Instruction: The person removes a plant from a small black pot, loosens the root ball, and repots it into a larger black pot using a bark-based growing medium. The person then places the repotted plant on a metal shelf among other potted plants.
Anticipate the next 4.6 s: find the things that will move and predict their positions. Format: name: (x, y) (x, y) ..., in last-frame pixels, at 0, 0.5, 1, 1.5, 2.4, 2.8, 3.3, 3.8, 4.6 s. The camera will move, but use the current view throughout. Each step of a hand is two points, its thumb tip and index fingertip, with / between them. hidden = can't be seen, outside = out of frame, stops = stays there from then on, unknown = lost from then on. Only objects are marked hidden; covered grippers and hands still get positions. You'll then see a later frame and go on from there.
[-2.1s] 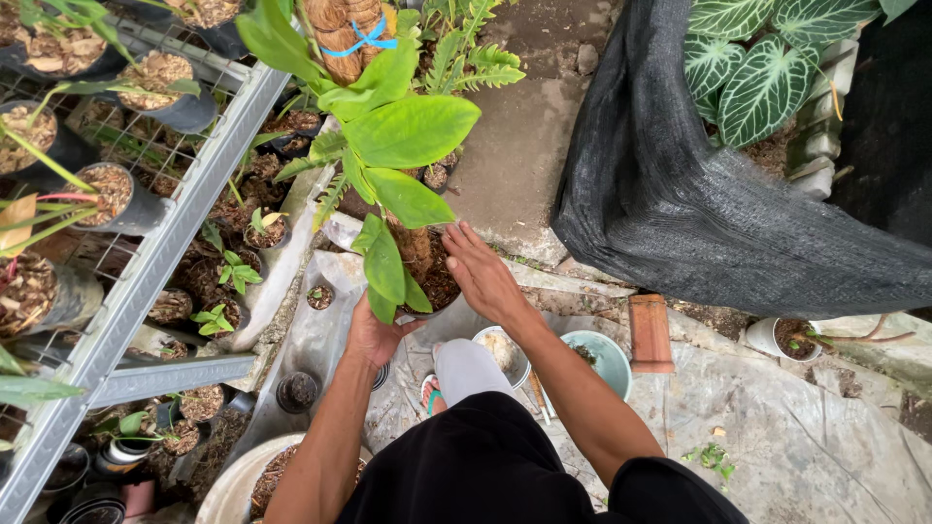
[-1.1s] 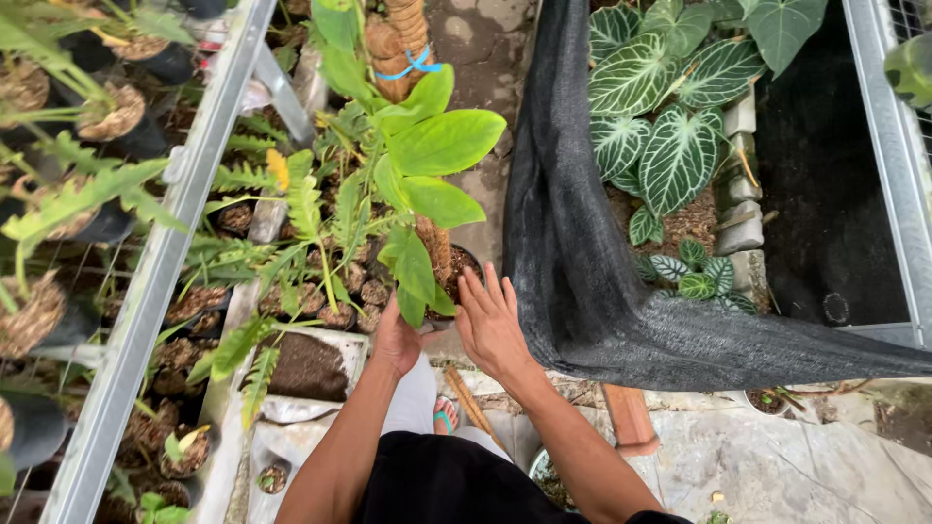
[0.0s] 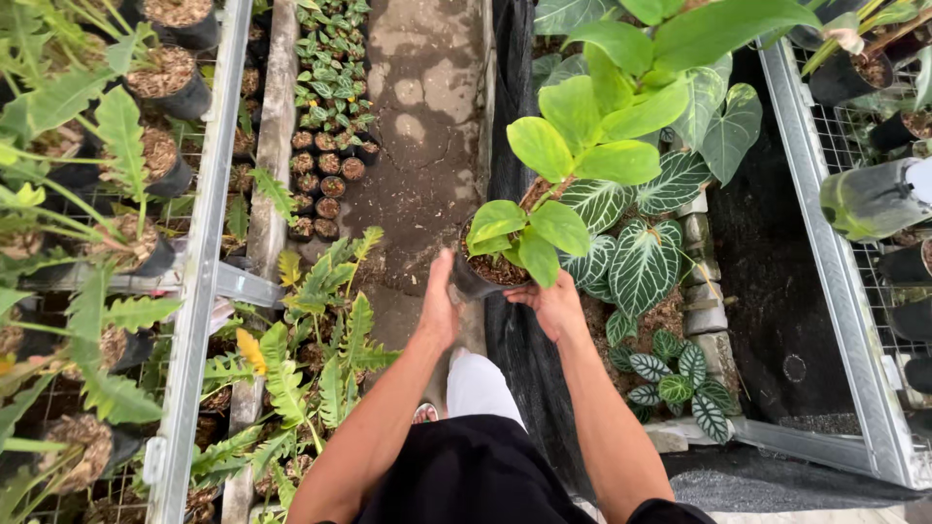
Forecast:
potted plant with tall coir pole: (575, 153) (611, 20) outside outside outside outside outside outside outside
left hand: (448, 257)/(456, 250) (478, 108)/(475, 117) (483, 25)/(470, 28) outside outside outside outside outside outside
right hand: (535, 265)/(520, 268) (549, 142)/(537, 138) (536, 41)/(524, 48) outside outside outside outside outside outside

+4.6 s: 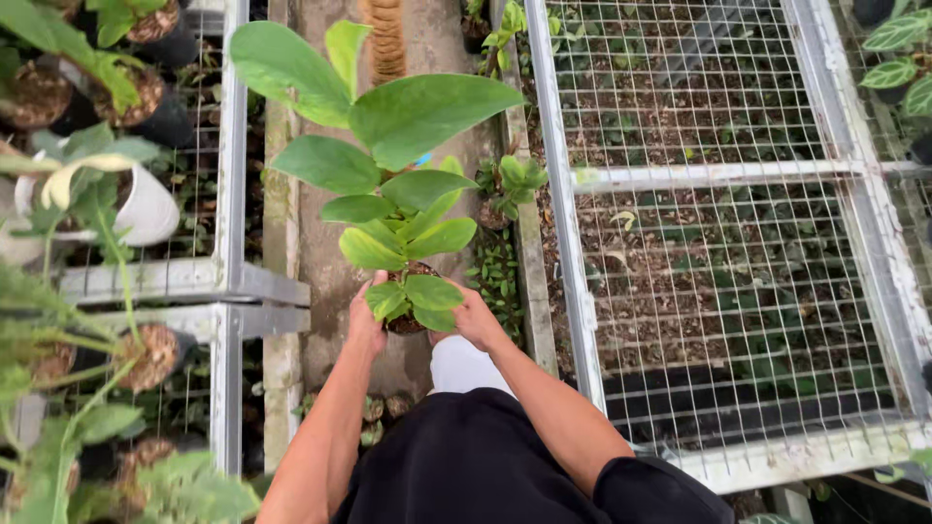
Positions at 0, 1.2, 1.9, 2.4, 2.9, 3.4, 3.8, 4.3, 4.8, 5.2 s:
potted plant with tall coir pole: (396, 189) outside outside outside outside outside (471, 66) (472, 81) (482, 74) (487, 80)
left hand: (381, 275)/(390, 274) outside outside outside outside (443, 18)/(443, 30) (445, 72)/(446, 80) stops
right hand: (442, 304)/(428, 290) (413, 21)/outside outside outside outside (444, 64)/(449, 74) (446, 117)/(452, 123) (456, 134)/(463, 139) (468, 131)/(470, 133) (473, 136)/(476, 137)

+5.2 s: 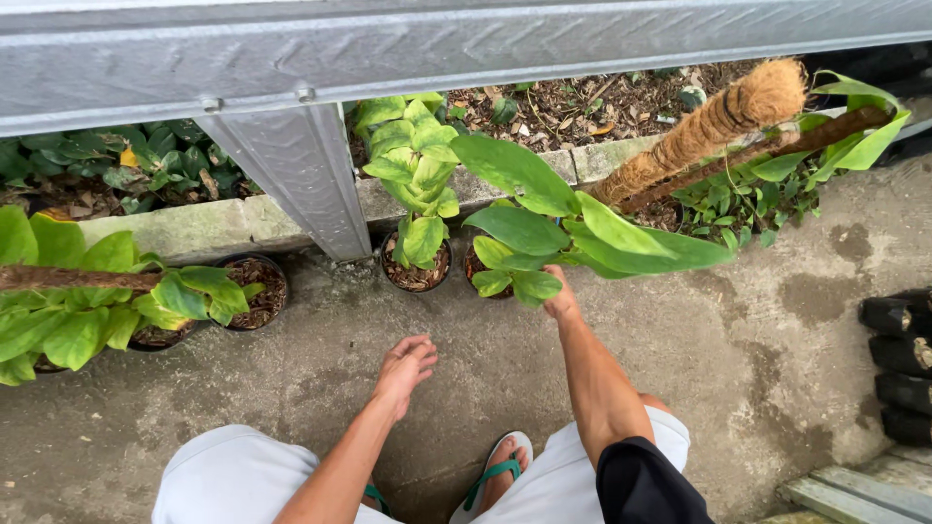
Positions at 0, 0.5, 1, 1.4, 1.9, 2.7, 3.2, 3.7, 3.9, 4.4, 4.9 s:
potted plant with tall coir pole: (561, 226) (561, 188) (550, 189) (558, 186) (550, 185) (529, 200) stops
light green climbing plant with short stake: (66, 294) (66, 294) (66, 294) (66, 294) (66, 294) (66, 294) (66, 294) (66, 294) (66, 294) (66, 294) (34, 298)
left hand: (425, 343)/(428, 337) (421, 344)/(425, 339) (418, 344)/(421, 341) (414, 345)/(418, 342) (411, 345)/(414, 342) (375, 339)/(378, 337) (292, 354)/(289, 356) (249, 338)/(245, 339) (208, 351)/(217, 363) (182, 335)/(176, 338) (191, 348)/(185, 345)
right hand: (529, 263)/(520, 258) (533, 250)/(522, 242) (516, 248)/(507, 244) (519, 243)/(511, 238) (516, 237)/(511, 233) (523, 266)/(520, 260) (452, 359)/(455, 365) (432, 374)/(434, 383) (438, 368)/(440, 380) (438, 375)/(439, 384) (432, 371)/(432, 379)

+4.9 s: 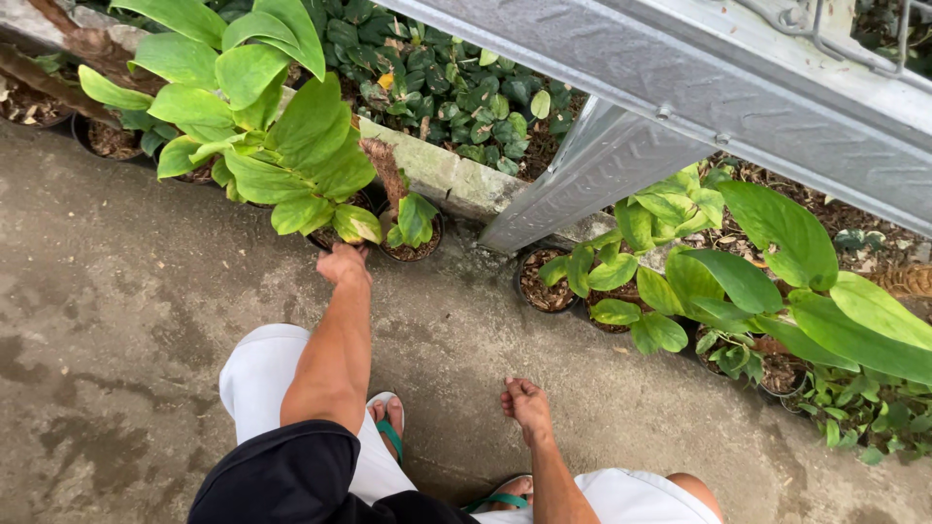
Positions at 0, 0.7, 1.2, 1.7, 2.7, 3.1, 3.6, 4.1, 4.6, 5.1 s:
light green climbing plant with short stake: (284, 146) (243, 234) (330, 322) outside hidden hidden hidden hidden hidden hidden
small black plastic pot: (338, 233) (343, 316) (367, 454) outside hidden hidden hidden hidden hidden hidden
left hand: (339, 244)/(335, 239) (346, 331)/(351, 327) (371, 424)/(371, 411) outside outside outside outside outside outside outside
right hand: (508, 379)/(503, 386) (503, 382)/(498, 387) (552, 393)/(541, 388) unknown

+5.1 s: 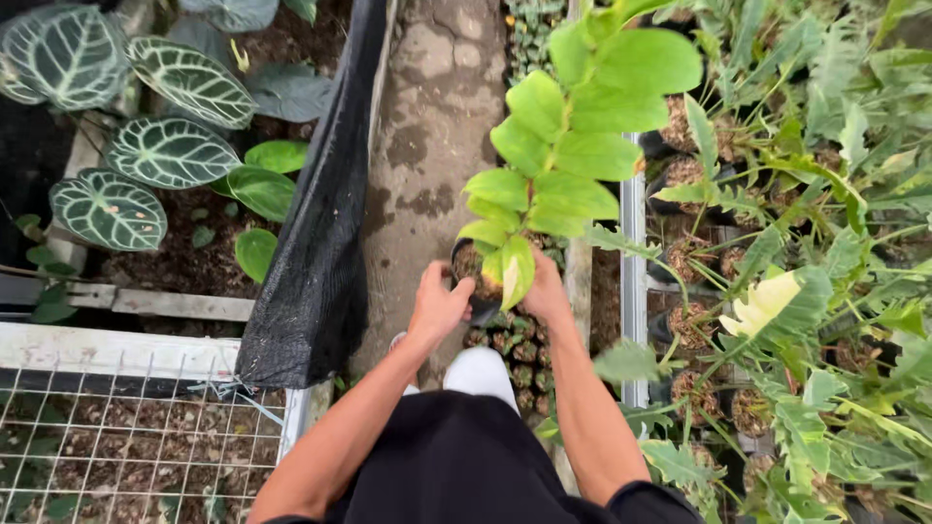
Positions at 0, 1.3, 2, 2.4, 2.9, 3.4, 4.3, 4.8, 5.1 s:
light green climbing plant with short stake: (561, 146) outside outside outside outside outside outside outside outside
small black plastic pot: (482, 282) outside outside outside outside outside outside outside outside
left hand: (468, 281)/(451, 270) outside outside outside outside outside outside outside outside
right hand: (503, 273)/(505, 246) outside outside outside outside outside outside outside outside

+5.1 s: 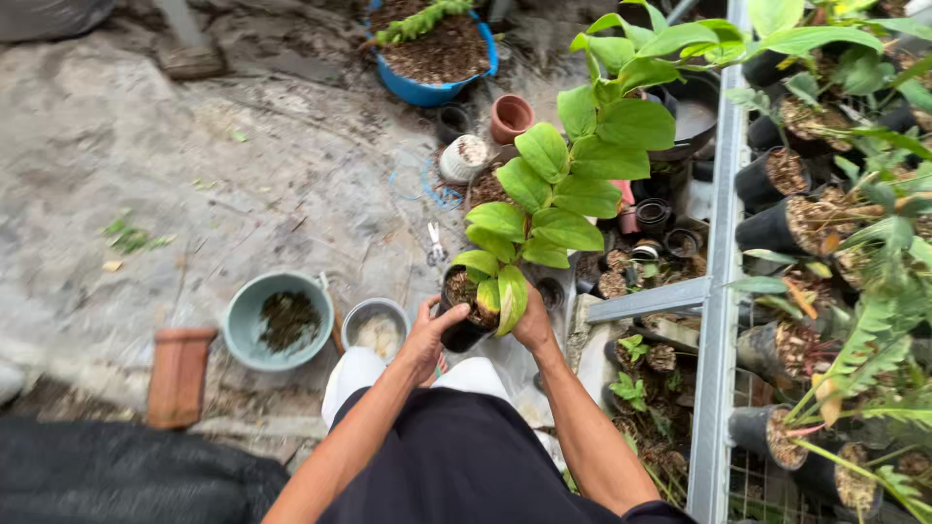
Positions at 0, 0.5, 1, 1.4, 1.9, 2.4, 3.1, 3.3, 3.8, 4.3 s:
light green climbing plant with short stake: (568, 167) (599, 87) (567, 8) (553, 7) (584, 45) (562, 123) (558, 178) (555, 181) (551, 180) (553, 188)
small black plastic pot: (469, 309) (478, 188) (429, 42) (428, 22) (472, 40) (491, 101) (504, 156) (505, 158) (505, 159) (502, 165)
left hand: (460, 315)/(443, 300) (485, 183)/(449, 181) (438, 54)/(407, 39) (436, 33)/(412, 15) (475, 48)/(458, 32) (491, 95)/(489, 84) (500, 162)/(505, 151) (500, 165)/(507, 152) (499, 167)/(505, 153) (500, 171)/(502, 161)
right hand: (496, 301)/(495, 279) (506, 187)/(507, 182) (445, 45)/(458, 43) (445, 21)/(457, 27) (485, 47)/(499, 54) (499, 116)/(514, 129) (517, 168)/(528, 175) stops

